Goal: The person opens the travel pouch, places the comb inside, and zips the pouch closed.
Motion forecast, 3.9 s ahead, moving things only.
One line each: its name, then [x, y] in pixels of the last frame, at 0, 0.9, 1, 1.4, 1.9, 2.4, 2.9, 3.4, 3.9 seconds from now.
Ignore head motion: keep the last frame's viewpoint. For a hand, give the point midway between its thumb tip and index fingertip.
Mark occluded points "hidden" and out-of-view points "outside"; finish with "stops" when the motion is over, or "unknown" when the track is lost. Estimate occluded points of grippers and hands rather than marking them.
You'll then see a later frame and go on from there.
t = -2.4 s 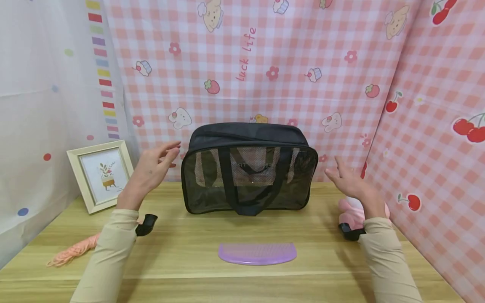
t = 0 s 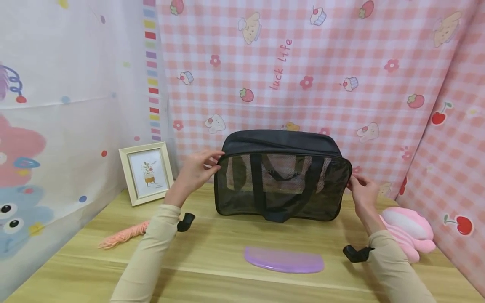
right hand: [342, 173] [345, 159] [346, 157] [341, 149] [334, 145] [330, 142] [319, 141] [313, 142] [305, 139]

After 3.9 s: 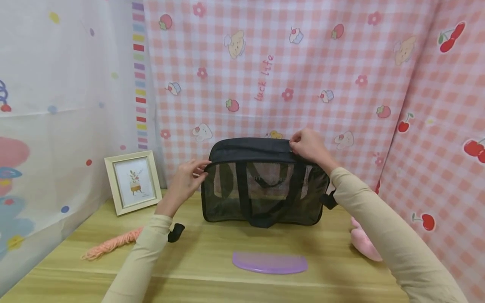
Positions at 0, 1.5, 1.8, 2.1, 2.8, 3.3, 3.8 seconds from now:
right hand: [287, 145] [254, 139] [246, 137] [239, 139] [224, 141] [244, 158] [260, 219]

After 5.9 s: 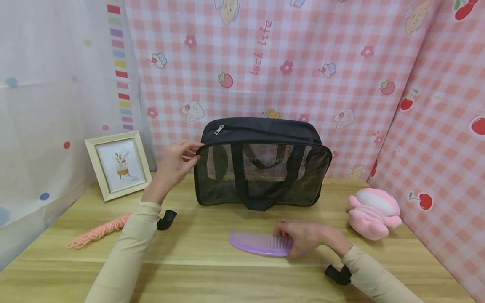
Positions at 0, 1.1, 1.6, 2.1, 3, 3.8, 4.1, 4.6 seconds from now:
purple plastic comb: [267, 245] [267, 219] [272, 170] [284, 129] [291, 130] [278, 141] [279, 143] hidden
right hand: [279, 243] [283, 215] [291, 173] [301, 130] [302, 121] [284, 130] [282, 134] [286, 134]

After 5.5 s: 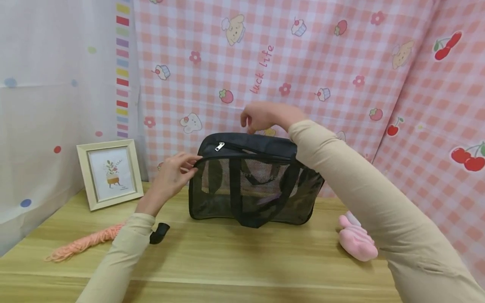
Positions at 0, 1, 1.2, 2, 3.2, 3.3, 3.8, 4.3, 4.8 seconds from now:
right hand: [243, 132] [224, 148] [225, 143] [225, 133] [247, 134] [250, 134] [261, 135] [266, 135] [273, 136]

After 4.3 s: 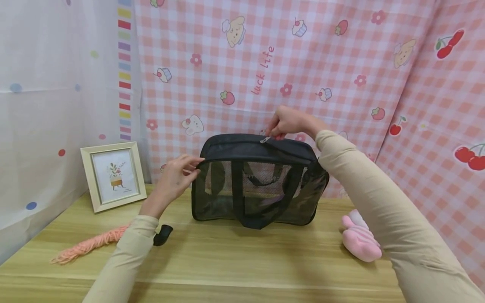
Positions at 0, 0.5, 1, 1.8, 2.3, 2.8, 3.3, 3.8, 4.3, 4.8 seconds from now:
right hand: [267, 136] [275, 137] [281, 139] [299, 145] [315, 155] [323, 163] [327, 173] [327, 180] [325, 185] [321, 190]

